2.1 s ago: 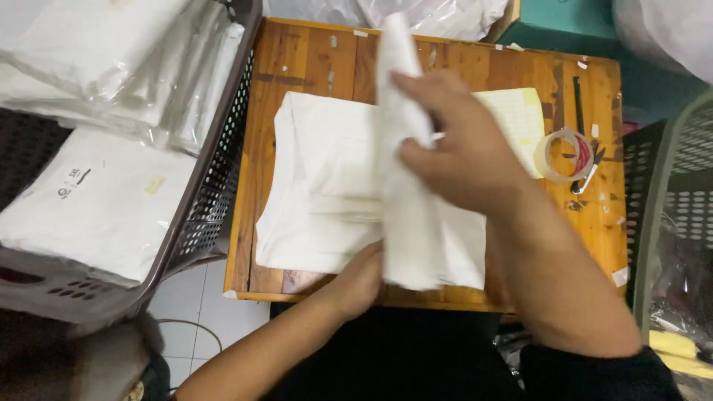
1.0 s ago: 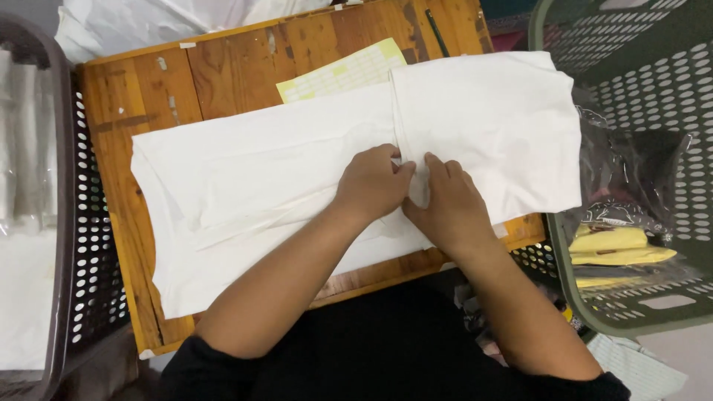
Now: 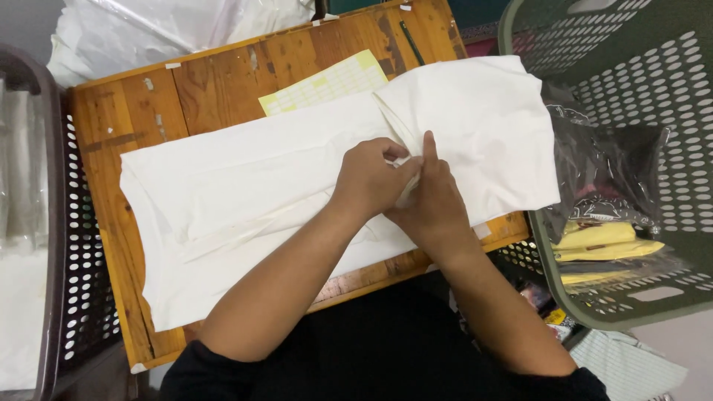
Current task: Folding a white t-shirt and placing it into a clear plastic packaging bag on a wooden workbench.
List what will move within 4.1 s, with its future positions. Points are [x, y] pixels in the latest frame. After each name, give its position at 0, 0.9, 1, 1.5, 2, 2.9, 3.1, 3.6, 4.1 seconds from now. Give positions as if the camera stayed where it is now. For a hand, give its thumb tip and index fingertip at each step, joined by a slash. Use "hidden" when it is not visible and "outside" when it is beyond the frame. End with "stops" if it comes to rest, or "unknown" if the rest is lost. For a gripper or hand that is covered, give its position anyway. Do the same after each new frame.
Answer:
white t-shirt: [340, 184] [334, 187] [332, 190] [334, 188] [329, 191] [311, 188] [318, 182] [328, 178] [331, 172]
left hand: [413, 160]/[405, 155] [391, 185]/[382, 181] [393, 178]/[386, 179] [383, 150]/[390, 155] [411, 145]/[379, 106] [358, 198]/[345, 154] [358, 199]/[357, 161] [352, 217]/[342, 178] [490, 68]/[459, 67]
right hand: [379, 201]/[430, 141] [422, 179]/[422, 163] [415, 184]/[416, 167] [408, 186]/[411, 168] [403, 197]/[407, 164] [457, 208]/[468, 186] [501, 215]/[519, 203] [506, 207]/[514, 194] [512, 202]/[522, 190]

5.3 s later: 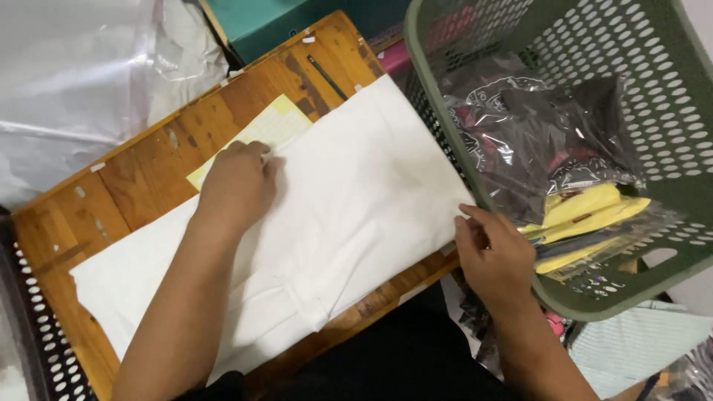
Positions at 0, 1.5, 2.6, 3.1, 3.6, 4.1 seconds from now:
white t-shirt: [287, 232] [266, 247] [270, 246] [212, 284] [93, 374] [146, 313]
left hand: [273, 158]/[270, 150] [231, 192]/[230, 194] [297, 269]/[287, 225] [307, 278]/[272, 230] [133, 380]/[148, 334] [111, 381]/[134, 367]
right hand: [458, 215]/[459, 207] [309, 328]/[295, 308] [393, 161]/[384, 148] [184, 249]/[149, 232] [39, 344]/[33, 316] [57, 365]/[61, 332]

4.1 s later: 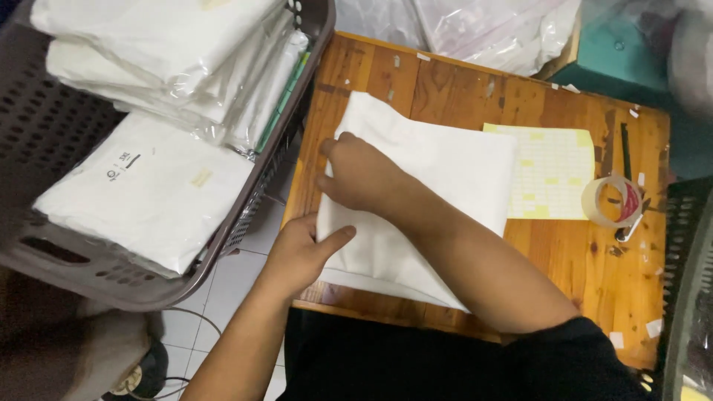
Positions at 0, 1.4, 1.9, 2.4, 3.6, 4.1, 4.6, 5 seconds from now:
white t-shirt: [418, 200] [422, 207] [421, 205] [424, 205] [413, 180] [416, 219] [468, 185] [469, 202]
left hand: [349, 225]/[349, 226] [395, 211]/[378, 162] [421, 173]/[418, 137] [426, 202]/[412, 155] [382, 201]/[410, 201] [399, 158]/[418, 161] [414, 106]/[431, 118] [393, 241]/[373, 210]
right hand: [323, 178]/[327, 154] [421, 266]/[444, 193] [421, 294]/[466, 204] [466, 255]/[505, 195] [464, 277]/[439, 208] [558, 283]/[563, 225] [533, 231]/[541, 205] [534, 257]/[543, 240]

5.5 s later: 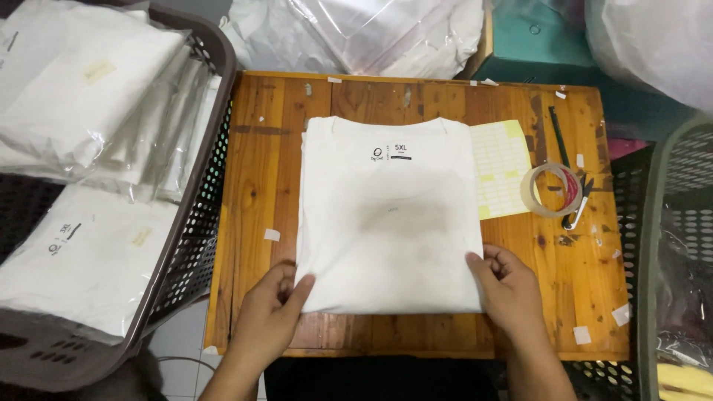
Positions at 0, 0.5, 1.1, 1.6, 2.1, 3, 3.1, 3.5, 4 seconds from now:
white t-shirt: [390, 217] [389, 225] [386, 221] [385, 222] [393, 230] [390, 214] [391, 213] [390, 214] [395, 231]
clear plastic packaging bag: hidden hidden hidden hidden hidden outside outside outside [501, 24]
left hand: [310, 277]/[306, 279] [299, 272]/[302, 292] [395, 289]/[391, 237] [392, 240]/[383, 193] [379, 160]/[370, 129] [381, 159]/[369, 128] [381, 159]/[369, 129] [380, 161]/[368, 128] [379, 164]/[371, 135]
right hand: [472, 255]/[469, 258] [470, 252]/[469, 257] [411, 296]/[412, 244] [397, 264]/[405, 212] [468, 74]/[463, 63] [432, 11]/[452, 28] [440, 12]/[463, 45] [504, 43]/[490, 39] [637, 12]/outside

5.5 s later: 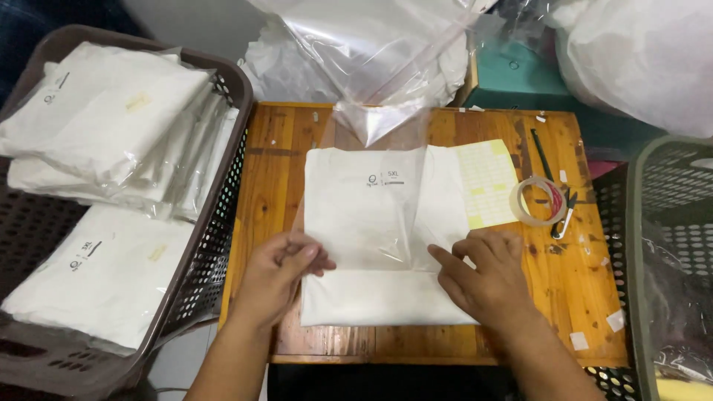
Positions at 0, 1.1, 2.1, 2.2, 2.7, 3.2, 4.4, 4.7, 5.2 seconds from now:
clear plastic packaging bag: [368, 189] [372, 188] [384, 254] [384, 256] [401, 212] [422, 199] [436, 195] [423, 205] [394, 191]
left hand: [315, 249]/[319, 246] [306, 271]/[311, 268] [286, 261]/[289, 230] [286, 256]/[289, 229] [288, 224]/[297, 200] [345, 188]/[333, 150] [386, 301]/[365, 246] [355, 249]/[359, 241] [308, 216]/[320, 215]
right hand: [447, 260]/[433, 252] [470, 263]/[466, 255] [472, 225]/[495, 200] [469, 230]/[482, 208] [499, 230]/[500, 218] [495, 218]/[517, 184] [399, 264]/[383, 263] [395, 281]/[389, 241] [435, 253]/[426, 236]

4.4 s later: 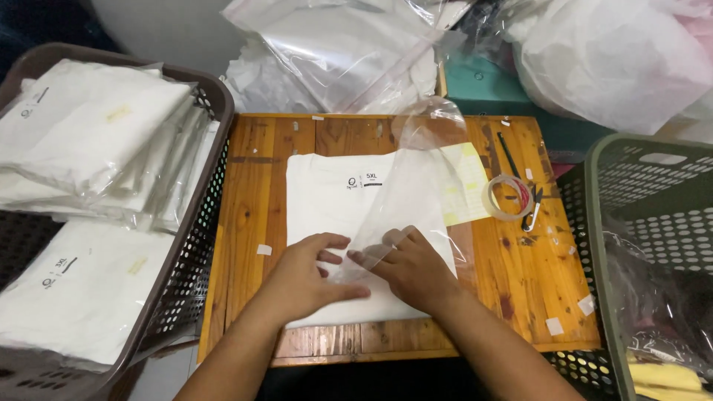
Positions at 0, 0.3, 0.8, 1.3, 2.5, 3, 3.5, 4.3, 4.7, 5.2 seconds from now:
white t-shirt: [368, 236] [368, 236] [368, 236] [368, 236] [368, 236] [368, 236] [371, 238] [372, 241] [412, 265] [412, 267]
clear plastic packaging bag: [410, 195] [398, 203] [371, 193] [352, 185] [360, 165] [353, 165] [360, 180] [350, 189] [384, 212] [366, 165]
left hand: [366, 294]/[345, 246] [335, 248]/[339, 242] [289, 221]/[300, 220] [307, 226]/[260, 194] [284, 204]/[280, 196] [308, 226]/[309, 212] [307, 227]/[312, 219] [315, 258]/[323, 266] [369, 308]/[376, 319] [324, 209]/[330, 218]
right hand: [379, 263]/[363, 263] [376, 278]/[368, 241] [413, 251]/[404, 235] [432, 196]/[425, 193] [426, 200]/[426, 191] [426, 153]/[427, 136] [435, 268]/[455, 242] [432, 263]/[441, 257] [486, 262]/[489, 258] [446, 211]/[461, 188]

